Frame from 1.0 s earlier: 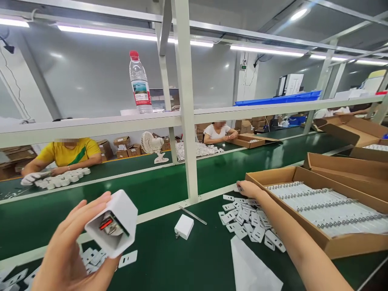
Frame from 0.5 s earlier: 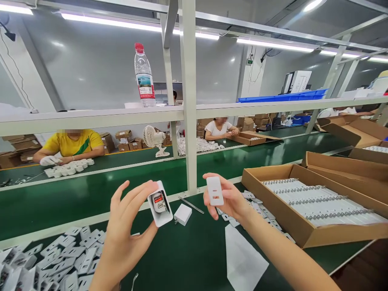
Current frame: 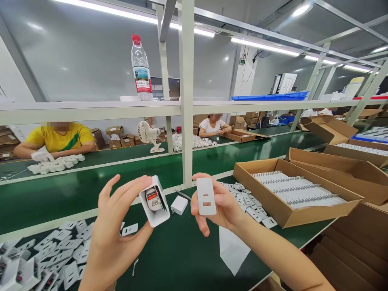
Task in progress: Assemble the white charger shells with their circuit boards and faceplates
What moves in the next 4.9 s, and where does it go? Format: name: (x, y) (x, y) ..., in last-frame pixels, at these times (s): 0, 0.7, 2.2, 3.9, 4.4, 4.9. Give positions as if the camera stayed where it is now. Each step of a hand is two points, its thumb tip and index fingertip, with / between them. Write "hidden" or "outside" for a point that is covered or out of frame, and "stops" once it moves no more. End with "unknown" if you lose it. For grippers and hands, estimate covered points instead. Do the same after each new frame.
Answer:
white charger shell with circuit board: (155, 201) (165, 211) (159, 208) (245, 158) hidden hidden
white faceplate with port slots: (206, 196) (172, 206) (163, 209) hidden hidden hidden
left hand: (148, 206)/(150, 184) (167, 220)/(165, 191) (152, 206)/(162, 192) unknown
right hand: (214, 194)/(189, 179) (175, 204)/(170, 199) (147, 208)/(144, 188) (247, 157)/(247, 150) unknown

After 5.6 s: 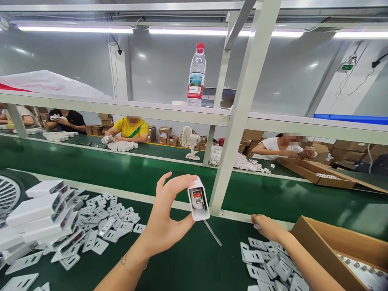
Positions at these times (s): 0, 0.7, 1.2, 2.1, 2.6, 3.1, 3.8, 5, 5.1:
white charger shell with circuit board: (198, 200) (168, 207) (167, 214) (185, 222) (183, 221) (182, 218) (182, 213) stops
white faceplate with port slots: (257, 226) (218, 227) (211, 229) (192, 247) (185, 233) (181, 226) (185, 223) stops
left hand: (194, 206)/(195, 185) (163, 213)/(156, 186) (154, 220)/(151, 192) (175, 223)/(187, 205) (181, 230)/(191, 206) (183, 229)/(187, 202) (182, 222)/(188, 199) (185, 232)/(189, 197) (185, 232)/(189, 197)
right hand: (248, 226)/(253, 225) (230, 232)/(217, 200) (219, 224)/(228, 204) (211, 244)/(194, 242) (192, 228)/(180, 210) (186, 220)/(176, 199) (184, 228)/(179, 209) (192, 231)/(183, 197) (178, 233)/(183, 194)

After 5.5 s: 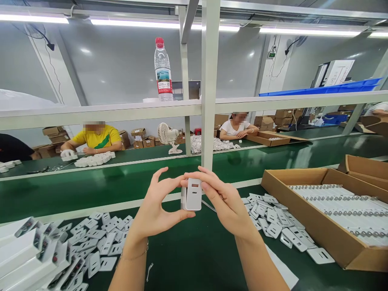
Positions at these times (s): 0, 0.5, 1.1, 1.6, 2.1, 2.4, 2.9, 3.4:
left hand: (195, 209)/(190, 181) (194, 208)/(190, 181) (193, 209)/(189, 181) (191, 209)/(189, 184) (190, 207)/(188, 180) (184, 199)/(189, 180) stops
right hand: (202, 183)/(185, 176) (196, 200)/(186, 176) (197, 202)/(185, 176) (205, 200)/(183, 177) (196, 195)/(181, 182) (186, 193)/(184, 171) (192, 182)/(180, 176) (194, 184)/(183, 164)

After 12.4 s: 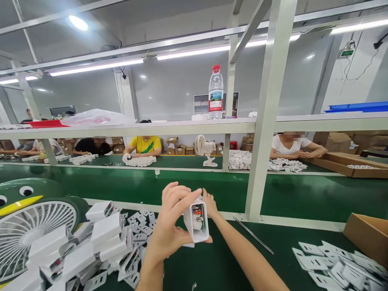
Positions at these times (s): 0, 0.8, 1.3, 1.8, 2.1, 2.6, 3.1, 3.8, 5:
white charger shell with circuit board: (197, 220) (205, 227) (178, 237) (139, 253) (170, 226) (180, 223) (200, 234) (241, 256) (233, 245)
small white plastic strip: (194, 286) (194, 286) (194, 286) (194, 286) outside (190, 287) (245, 239) (253, 242) (241, 228)
left hand: (215, 235)/(201, 192) (221, 235)/(205, 206) unknown
right hand: (196, 200)/(199, 193) (248, 252)/(239, 232) outside outside (197, 289)/outside outside (270, 237)/(266, 226) (256, 239)/(266, 235) (252, 238)/(252, 246)

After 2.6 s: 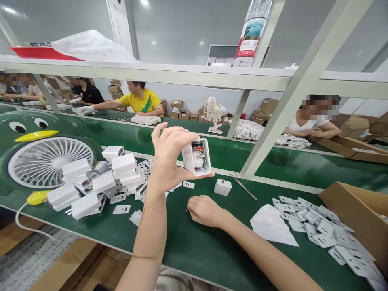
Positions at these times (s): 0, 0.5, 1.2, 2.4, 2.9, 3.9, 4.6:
white charger shell with circuit board: (198, 157) (216, 167) (250, 183) (242, 178) (243, 177) (243, 180) (233, 178)
small white plastic strip: (188, 209) (262, 173) (275, 173) (263, 164) hidden hidden hidden
left hand: (219, 171)/(200, 142) (234, 183)/(226, 148) (275, 205)/(256, 164) (242, 176)/(251, 160) (247, 178)/(251, 160) (261, 189)/(249, 162) (244, 191)/(243, 161)
right hand: (192, 212)/(192, 216) (285, 171)/(285, 162) (268, 174)/(288, 166) (263, 173)/(269, 174) (263, 170)/(265, 172) (266, 178)/(261, 177) (258, 175)/(257, 176)

